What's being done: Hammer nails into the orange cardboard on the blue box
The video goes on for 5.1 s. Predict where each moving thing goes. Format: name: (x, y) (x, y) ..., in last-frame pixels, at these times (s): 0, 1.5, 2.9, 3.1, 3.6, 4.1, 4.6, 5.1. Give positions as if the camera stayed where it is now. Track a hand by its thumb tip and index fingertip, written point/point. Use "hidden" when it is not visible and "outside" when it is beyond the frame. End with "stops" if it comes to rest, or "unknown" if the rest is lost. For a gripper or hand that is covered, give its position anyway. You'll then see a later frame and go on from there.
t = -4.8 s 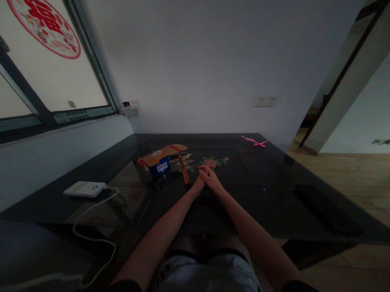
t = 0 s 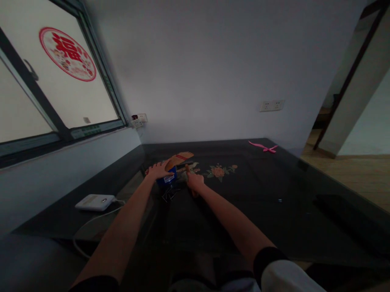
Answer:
wooden-handled hammer: (188, 172) (255, 192) (262, 203) (262, 204) (260, 201) stops
orange cardboard: (172, 162) (206, 165) (224, 181) stops
blue box: (168, 178) (195, 180) (215, 198) stops
bunch of nails: (169, 195) (169, 195) hidden hidden hidden hidden (220, 210) (218, 211)
left hand: (174, 173)/(168, 159) (200, 179)/(199, 161) (177, 195)/(181, 186) (179, 197)/(183, 188) (195, 227)/(205, 213) (213, 244)/(229, 229) (223, 238)/(237, 225) (217, 237)/(228, 226)
right hand: (186, 182)/(189, 177) (257, 203)/(252, 193) (261, 214)/(258, 203) stops

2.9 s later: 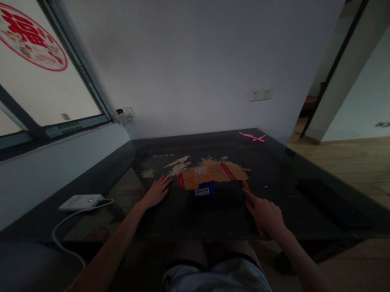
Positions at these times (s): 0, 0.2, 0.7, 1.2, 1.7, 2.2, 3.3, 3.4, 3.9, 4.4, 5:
left hand: (167, 190)/(171, 180) (169, 192)/(174, 183) (184, 219)/(194, 205) (201, 234)/(216, 218) (211, 227)/(224, 214) (204, 227)/(215, 215) (206, 221)/(214, 212) (206, 221)/(214, 212) (190, 204)/(194, 202) (188, 211)/(191, 212) (192, 208)/(190, 211)

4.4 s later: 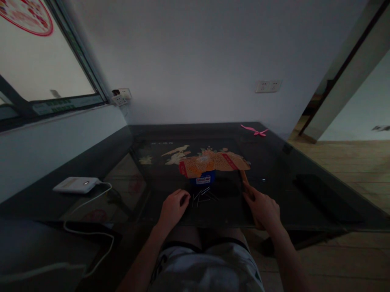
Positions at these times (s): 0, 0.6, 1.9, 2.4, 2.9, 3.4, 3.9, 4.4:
wooden-handled hammer: (246, 182) (246, 182) (245, 181) (253, 179) (261, 175) (263, 163) (241, 171) (244, 174)
metal nail: hidden (193, 198) (185, 156) (188, 157) stops
left hand: (187, 198)/(190, 199) (191, 195)/(189, 199) (187, 157)/(185, 156) (187, 157)/(188, 155) (185, 156)/(187, 155) (185, 156)/(186, 154) (184, 155)/(185, 154) (187, 157)/(187, 156)
right hand: (245, 192)/(246, 183) (246, 192)/(246, 184) (243, 193)/(244, 184) (257, 192)/(255, 178) (262, 185)/(261, 178) (264, 175)/(257, 165) (241, 185)/(239, 173) (244, 190)/(242, 177)

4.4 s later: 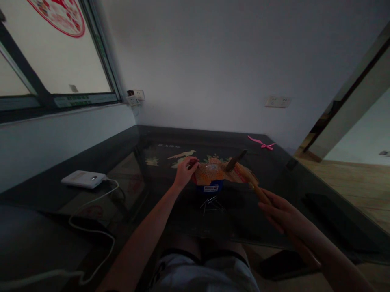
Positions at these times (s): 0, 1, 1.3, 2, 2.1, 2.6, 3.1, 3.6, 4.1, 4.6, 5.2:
wooden-handled hammer: (256, 187) (253, 183) (233, 177) (235, 189) (235, 189) (233, 177) (228, 168) (228, 174) (229, 173) (230, 171) (228, 175)
right hand: (257, 203)/(252, 190) (256, 201)/(250, 185) (238, 196)/(232, 180) (237, 204)/(232, 188) (237, 204)/(232, 188) (234, 195)/(229, 178) (231, 184)/(223, 174) (232, 188)/(223, 177) stops

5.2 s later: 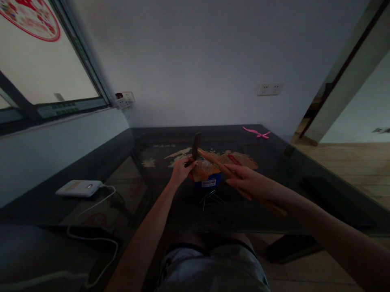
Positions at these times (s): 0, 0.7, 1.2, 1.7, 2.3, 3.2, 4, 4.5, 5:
wooden-handled hammer: (222, 167) (223, 162) (222, 162) (221, 166) (223, 163) (225, 165) (243, 165) stops
left hand: (196, 162)/(196, 164) (196, 162)/(197, 164) (196, 162)/(196, 164) (196, 163)/(196, 165) (196, 163)/(196, 164) (195, 161)/(196, 163) (195, 162)/(196, 160) (203, 195)/(205, 194) (198, 194)/(198, 196)
right hand: (227, 181)/(218, 170) (228, 179)/(219, 165) (227, 179)/(217, 166) (227, 181)/(217, 169) (228, 178)/(218, 163) (229, 180)/(219, 164) (244, 176)/(238, 166) stops

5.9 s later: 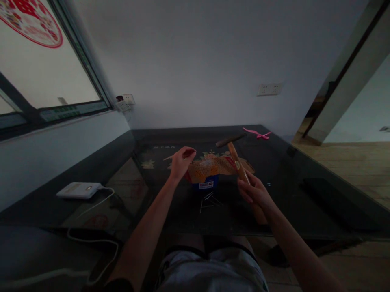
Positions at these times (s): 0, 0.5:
metal nail: (195, 155) (198, 163)
left hand: (195, 154)/(195, 153) (198, 162)/(198, 161)

